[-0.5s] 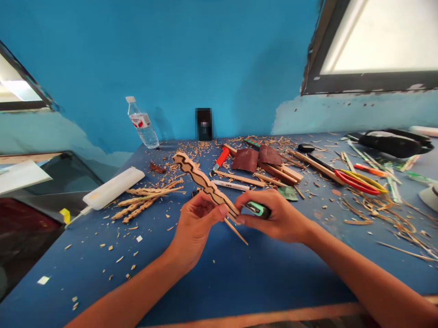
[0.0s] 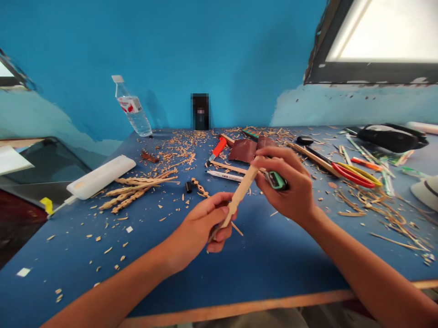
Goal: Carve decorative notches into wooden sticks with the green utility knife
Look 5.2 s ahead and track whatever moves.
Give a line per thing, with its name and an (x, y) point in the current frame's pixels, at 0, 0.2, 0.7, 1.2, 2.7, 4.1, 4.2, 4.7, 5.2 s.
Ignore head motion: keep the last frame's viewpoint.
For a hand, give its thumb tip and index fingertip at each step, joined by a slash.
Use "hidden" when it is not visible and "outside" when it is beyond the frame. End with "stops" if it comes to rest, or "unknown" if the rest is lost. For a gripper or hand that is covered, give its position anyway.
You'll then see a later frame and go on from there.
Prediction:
flat wooden stick with black pattern: (235, 201) (225, 201) (229, 197) (226, 197) (221, 198) (220, 168) (206, 170) (200, 179) (201, 186)
green and black utility knife: (276, 179) (274, 194) (249, 213) (243, 208) (250, 208) (277, 186) (269, 198) (254, 186) (243, 187)
left hand: (234, 208)/(238, 206) (239, 213)/(235, 205) (245, 221)/(238, 218) (242, 210)/(235, 215) (231, 215)/(228, 194) (205, 172)/(199, 163) (192, 162)/(185, 161) (207, 177)/(202, 167) (204, 185)/(208, 188)
right hand: (262, 174)/(254, 166) (258, 187)/(257, 187) (248, 214)/(243, 212) (240, 209)/(241, 204) (237, 210)/(235, 211) (259, 161)/(262, 164) (240, 191)/(247, 185) (239, 187)/(240, 187) (237, 191)/(233, 174)

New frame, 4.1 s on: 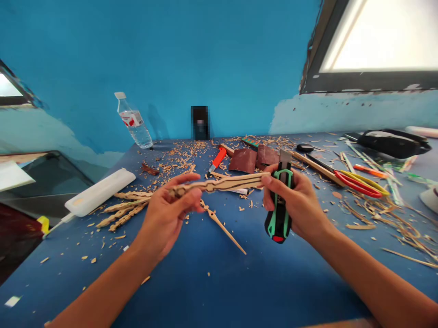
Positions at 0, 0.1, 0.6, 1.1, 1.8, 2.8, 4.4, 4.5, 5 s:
flat wooden stick with black pattern: (220, 184) (206, 186) (201, 195) (202, 201) (214, 213) (216, 209) (227, 222) (228, 220) (206, 207)
green and black utility knife: (281, 202) (273, 216) (256, 201) (245, 202) (237, 232) (236, 228) (252, 223) (253, 223) (261, 217)
left hand: (205, 189)/(199, 178) (192, 179)/(185, 177) (208, 194)/(203, 181) (205, 201)/(209, 204) (233, 233)/(223, 237) (233, 228)/(228, 231) (234, 242)/(228, 215) (231, 233)/(228, 217) (215, 214)/(214, 207)
right hand: (261, 176)/(264, 178) (242, 209)/(249, 200) (241, 202)/(242, 202) (239, 206)/(235, 187) (235, 243)/(227, 225) (232, 233)/(230, 225) (229, 228)/(233, 234) (232, 228)/(235, 232) (245, 222)/(240, 219)

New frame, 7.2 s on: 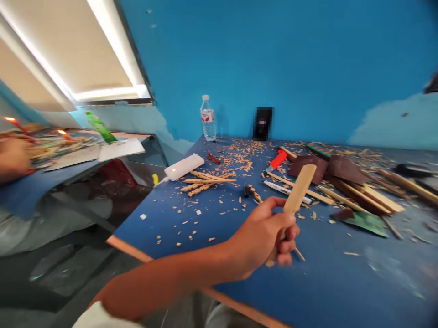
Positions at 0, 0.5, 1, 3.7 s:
flat wooden stick with black pattern: (289, 212) (281, 229) (286, 232) hidden
left hand: (300, 221)/(291, 213) (314, 257)/(286, 228) (320, 249)/(297, 237) unknown

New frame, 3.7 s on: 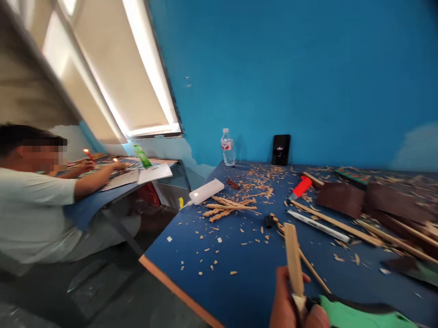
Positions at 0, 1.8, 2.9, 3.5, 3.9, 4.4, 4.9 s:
flat wooden stick with black pattern: hidden (300, 236) (348, 286) (316, 259) (316, 257) (315, 255) (307, 243)
green and black utility knife: hidden (376, 259) (402, 268) (424, 275) (348, 293) (344, 291) (323, 277)

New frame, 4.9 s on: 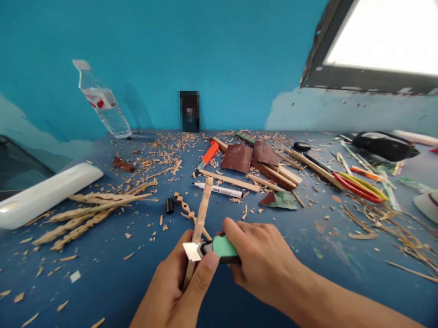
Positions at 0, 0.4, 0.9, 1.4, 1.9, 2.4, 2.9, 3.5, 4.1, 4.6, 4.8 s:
flat wooden stick with black pattern: (198, 233) (197, 222) (214, 229) (158, 213) (189, 227) (203, 235) (211, 234) (207, 229) (192, 227) (223, 230) (224, 234)
green and black utility knife: (222, 248) (221, 230) (280, 199) (270, 258) (255, 238) (237, 262) (229, 272) (227, 254) (258, 241) (250, 243) (250, 248)
left hand: (224, 245)/(218, 255) (219, 231)/(213, 249) (212, 245)/(210, 233) (187, 254)/(193, 226) (194, 245)/(206, 231) (217, 272)/(213, 255) (234, 271)/(229, 266) (231, 255)/(224, 260) (221, 245)/(204, 242) unknown
right hand: (240, 254)/(227, 241) (239, 235)/(229, 228) (250, 207)/(251, 187) (235, 228)/(240, 243) (234, 254)/(245, 246) (237, 288)/(228, 267) (221, 301)/(221, 275) (228, 263)/(229, 249) (234, 261)/(238, 255) (229, 258)/(239, 265) (236, 266)/(240, 263)

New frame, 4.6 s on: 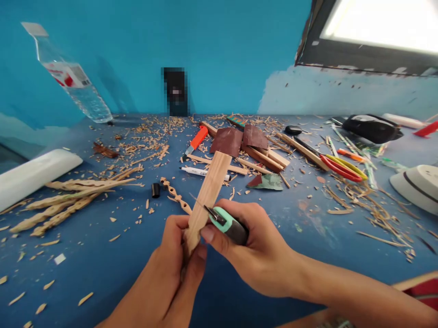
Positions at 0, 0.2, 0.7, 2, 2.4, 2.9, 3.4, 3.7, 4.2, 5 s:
flat wooden stick with black pattern: (201, 213) (204, 217) (182, 205) (193, 213) (190, 213) (191, 211) (183, 210) (182, 205) (173, 204) (184, 214)
green and black utility knife: (227, 224) (227, 229) (241, 200) (211, 243) (211, 243) (211, 243) (205, 230) (203, 222) (224, 218) (243, 231)
right hand: (205, 238)/(215, 244) (213, 245)/(216, 242) (228, 211)/(221, 205) (207, 259)/(203, 238) (206, 263)/(202, 241) (206, 263)/(200, 237) (195, 245)/(200, 217) (195, 231)/(201, 210) (205, 228)/(208, 221) (222, 241)/(227, 243)

